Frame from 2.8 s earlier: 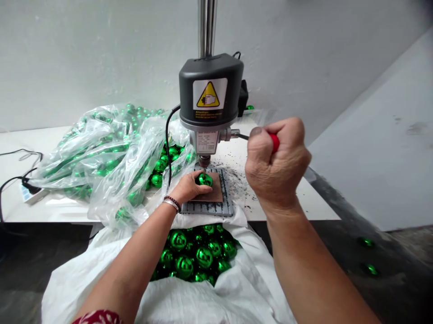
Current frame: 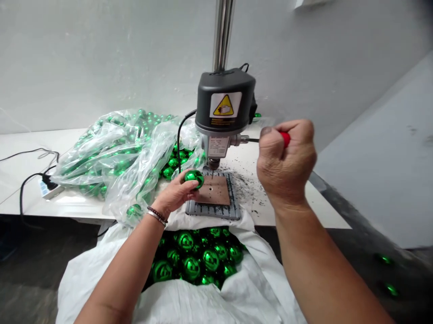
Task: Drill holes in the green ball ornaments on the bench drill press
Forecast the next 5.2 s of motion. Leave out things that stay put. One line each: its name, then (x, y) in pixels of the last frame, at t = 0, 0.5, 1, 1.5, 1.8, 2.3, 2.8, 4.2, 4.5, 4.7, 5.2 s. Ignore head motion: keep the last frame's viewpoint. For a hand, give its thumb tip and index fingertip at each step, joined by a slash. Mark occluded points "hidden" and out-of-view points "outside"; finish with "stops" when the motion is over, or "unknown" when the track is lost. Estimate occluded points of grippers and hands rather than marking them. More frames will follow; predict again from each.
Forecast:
drill press lever with red knob: (281, 139) (281, 139) (281, 138) (279, 149) (272, 164) (267, 175) (284, 119) (281, 132) (283, 134) (282, 133) (280, 137)
green ball ornament: (194, 180) (206, 185) (211, 184) (213, 185) (212, 185) (213, 184) (204, 206) hidden hidden hidden hidden
left hand: (199, 182)/(196, 172) (212, 184)/(211, 181) (218, 190)/(215, 182) (219, 191)/(215, 182) (219, 191)/(216, 182) (219, 191)/(215, 183) (207, 220)/(207, 204) (125, 176)/(118, 158) (159, 172)/(167, 162) (153, 187)/(159, 191) (140, 198)/(144, 200)
right hand: (268, 128)/(270, 136) (269, 128)/(268, 133) (269, 128)/(269, 134) (267, 140)/(269, 145) (262, 155)/(263, 159) (259, 165)/(258, 167) (269, 111)/(270, 118) (267, 124)/(273, 130) (266, 129)/(269, 130) stops

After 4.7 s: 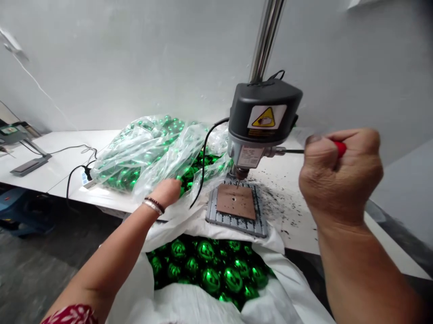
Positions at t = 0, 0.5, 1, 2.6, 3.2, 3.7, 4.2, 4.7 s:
green ball ornament: hidden hidden (168, 201) (214, 195) (219, 197) (224, 188) (230, 190) (237, 193)
left hand: (177, 189)/(182, 194) (163, 197)/(166, 200) (166, 206)/(169, 201) (204, 183)/(217, 187) (220, 194)/(218, 183) (231, 193)/(223, 180) unknown

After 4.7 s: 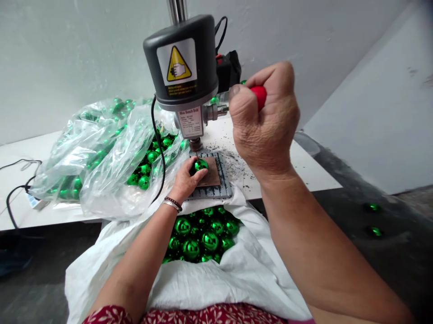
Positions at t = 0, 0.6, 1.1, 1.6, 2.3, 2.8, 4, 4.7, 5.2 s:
drill press lever with red knob: (256, 98) (261, 65) (234, 55) (240, 85) (250, 131) (245, 146) (260, 64) (256, 72) (257, 73)
green ball ornament: (200, 167) (202, 168) (206, 168) (206, 168) (205, 169) (204, 167) (259, 253) stops
green ball ornament: hidden hidden hidden hidden hidden hidden hidden (177, 167) (193, 167)
left hand: (205, 171)/(200, 157) (206, 171)/(201, 161) (208, 173)/(202, 162) (207, 173)/(200, 163) (207, 173)/(201, 165) (207, 173)/(200, 165) (158, 160)/(154, 151) (172, 162)/(177, 154) (198, 171)/(193, 160)
right hand: (236, 81)/(244, 95) (239, 54)/(242, 68) (220, 5)/(228, 46) unknown

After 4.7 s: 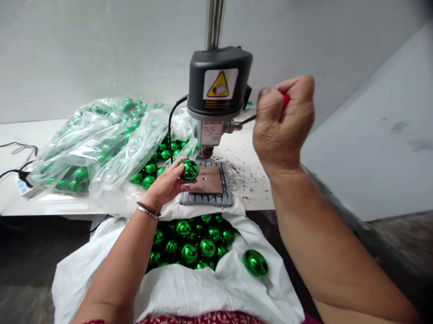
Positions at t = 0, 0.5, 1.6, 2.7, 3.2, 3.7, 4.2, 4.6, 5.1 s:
drill press lever with red knob: (282, 101) (284, 102) (278, 130) (261, 161) (280, 106) (280, 112) (280, 112) (278, 112) (279, 120)
green ball ornament: (189, 170) (200, 172) (206, 175) (206, 175) (199, 190) hidden hidden hidden hidden
green ball ornament: hidden hidden hidden hidden hidden (150, 180) (150, 184) (170, 167) (194, 177)
left hand: (187, 165)/(189, 158) (205, 177)/(201, 166) (212, 180)/(208, 171) (212, 180)/(207, 171) (202, 202)/(203, 184) (152, 184)/(152, 175) (153, 175)/(156, 174) (164, 162)/(176, 163) (193, 171)/(190, 166)
right hand: (268, 85)/(270, 100) (270, 87)/(274, 100) (267, 116)/(268, 124) (251, 150)/(254, 151) (263, 97)/(268, 105) (265, 101)/(267, 108) (264, 103)/(267, 109) (264, 102)/(267, 110) (266, 108)/(266, 115)

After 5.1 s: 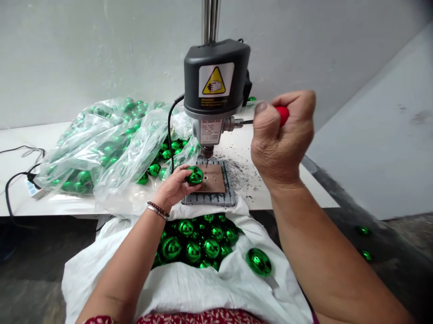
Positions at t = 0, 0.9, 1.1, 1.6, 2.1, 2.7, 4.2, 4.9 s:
drill press lever with red knob: (279, 115) (280, 115) (280, 115) (279, 124) (268, 149) (283, 95) stops
green ball ornament: (194, 176) (204, 173) (206, 173) (208, 174) (207, 174) (205, 174) hidden hidden
left hand: (193, 170)/(190, 165) (208, 179)/(204, 164) (211, 180)/(207, 164) (212, 181)/(209, 165) (213, 181)/(209, 166) (212, 181)/(208, 169) (188, 166)/(189, 168) (199, 170)/(196, 164)
right hand: (264, 104)/(266, 111) (263, 100)/(266, 109) (266, 100)/(268, 110) (263, 112)/(267, 121) (257, 138)/(258, 142) (266, 91)/(265, 105) (263, 85)/(269, 97) (267, 81)/(268, 96)

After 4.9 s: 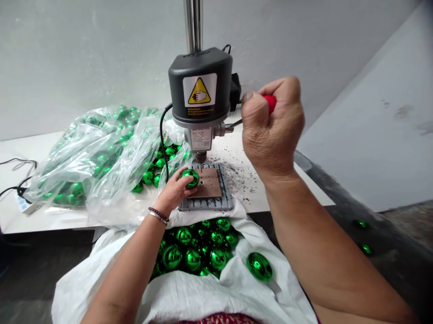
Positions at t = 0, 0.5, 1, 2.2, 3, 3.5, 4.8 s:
drill press lever with red knob: (267, 103) (268, 104) (268, 104) (270, 104) (254, 110) (265, 88) (258, 122)
green ball ornament: (189, 179) (195, 176) (197, 178) (198, 177) (201, 179) stops
left hand: (194, 176)/(191, 170) (202, 177)/(197, 171) (203, 179)/(200, 174) (202, 186)/(199, 167) (207, 184)/(203, 172) (209, 186)/(205, 172) (210, 185)/(207, 177)
right hand: (251, 90)/(254, 103) (250, 89)/(260, 103) (248, 90)/(261, 103) (249, 94)/(264, 106) (271, 74)/(261, 115) (240, 85)/(245, 94) (259, 97)/(257, 120)

